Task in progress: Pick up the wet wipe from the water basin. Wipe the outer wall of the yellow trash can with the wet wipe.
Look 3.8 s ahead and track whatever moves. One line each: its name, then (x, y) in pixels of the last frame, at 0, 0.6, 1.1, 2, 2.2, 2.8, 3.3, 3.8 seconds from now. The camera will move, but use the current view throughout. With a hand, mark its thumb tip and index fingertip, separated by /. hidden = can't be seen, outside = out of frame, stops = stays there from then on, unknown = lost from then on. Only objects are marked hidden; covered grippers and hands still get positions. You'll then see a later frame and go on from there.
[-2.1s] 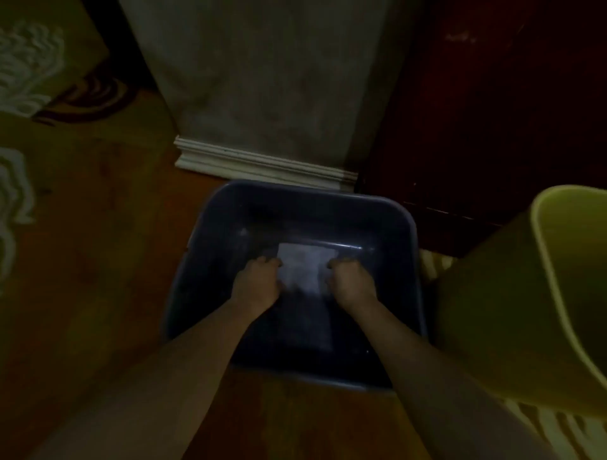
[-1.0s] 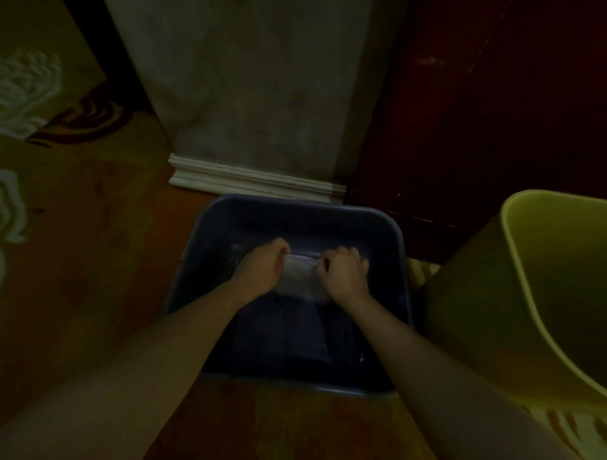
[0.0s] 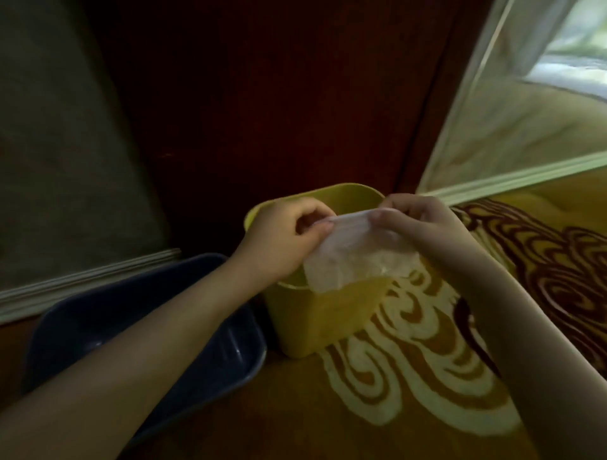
white wet wipe: (358, 252) (426, 324) (382, 268) (388, 279) (399, 291) (403, 261) (402, 327) (390, 247)
yellow trash can: (322, 285) (326, 269) (330, 271) (332, 280) (333, 281) (331, 282) (337, 281) (336, 280)
left hand: (334, 221)/(342, 218) (358, 264)/(357, 254) (343, 210)/(342, 208) (324, 224)/(325, 224) (328, 225)/(329, 225) stops
right hand: (364, 213)/(367, 228) (433, 285)/(421, 289) (386, 254)/(377, 240) (378, 282)/(387, 267) (392, 293)/(398, 280) (404, 262)/(405, 247) (395, 341)/(400, 319) (393, 256)/(394, 236)

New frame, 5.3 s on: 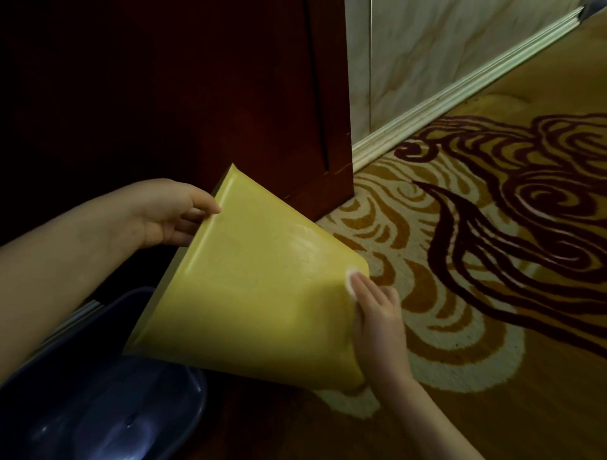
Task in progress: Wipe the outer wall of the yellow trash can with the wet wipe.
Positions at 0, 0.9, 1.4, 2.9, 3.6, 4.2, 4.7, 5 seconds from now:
white wet wipe: (352, 283) (400, 300) (384, 226) (308, 267) (329, 217) (425, 334) (417, 289) (328, 297)
yellow trash can: (251, 289) (273, 282) (268, 269) (289, 280) (283, 275) (291, 278) (273, 273) (259, 280)
left hand: (220, 214)/(222, 215) (245, 164)/(248, 174) (195, 226)/(215, 216) (257, 190)/(279, 198) (261, 174)/(275, 178) (265, 176)/(283, 176) (196, 228)/(212, 208) (239, 215)/(241, 193)
right hand: (357, 302)/(356, 265) (403, 295)/(400, 279) (377, 234)/(391, 194) (297, 330)/(294, 259) (336, 237)/(326, 197) (431, 335)/(426, 319) (419, 289)/(420, 265) (330, 305)/(320, 270)

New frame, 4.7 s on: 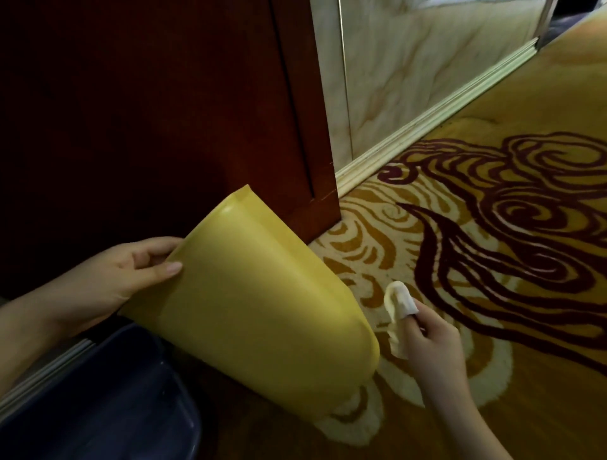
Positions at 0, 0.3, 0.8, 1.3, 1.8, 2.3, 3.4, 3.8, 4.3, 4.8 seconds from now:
white wet wipe: (398, 311) (313, 324) (350, 375) (238, 234) (360, 333) (300, 276) (401, 303) (278, 254) (377, 292) (304, 236)
yellow trash can: (258, 305) (245, 313) (250, 320) (242, 322) (250, 314) (247, 312) (285, 262) (297, 276) (278, 281) (284, 280)
left hand: (183, 268)/(199, 246) (224, 253)/(226, 232) (220, 219)/(222, 223) (220, 215)/(226, 221) (222, 215)/(230, 222) (227, 209)/(229, 219) (234, 253)/(251, 230) (228, 295)/(247, 277) (216, 253)/(235, 243) (218, 264)/(237, 249)
right hand: (400, 311)/(400, 287) (316, 332)/(304, 299) (353, 397)/(347, 358) (240, 247)/(233, 222) (368, 334)/(358, 325) (306, 291)/(297, 266) (403, 297)/(409, 272) (282, 272)/(275, 231) (378, 307)/(376, 281) (314, 249)/(302, 225)

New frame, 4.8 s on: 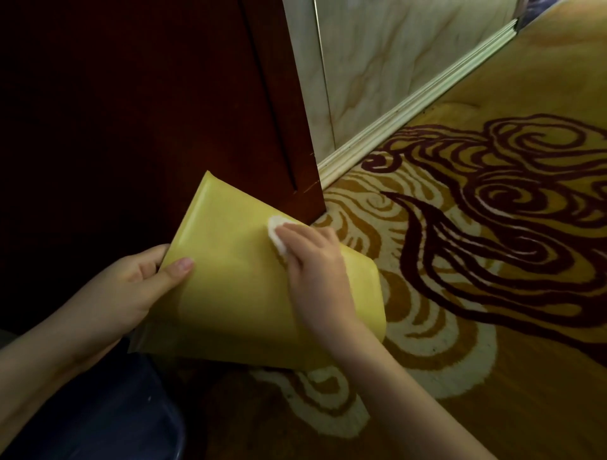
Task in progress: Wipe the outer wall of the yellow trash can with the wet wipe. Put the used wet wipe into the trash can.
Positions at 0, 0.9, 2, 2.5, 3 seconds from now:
white wet wipe: (279, 232) (375, 313) (289, 405) (269, 366) (228, 286)
yellow trash can: (256, 280) (236, 300) (251, 275) (215, 290) (170, 307)
left hand: (180, 268)/(205, 249) (233, 185)/(225, 190) (229, 234)/(234, 230) (213, 249)/(215, 246) (200, 339)/(206, 312)
right hand: (290, 245)/(276, 221) (379, 317)/(377, 299) (290, 407)/(281, 384) unknown

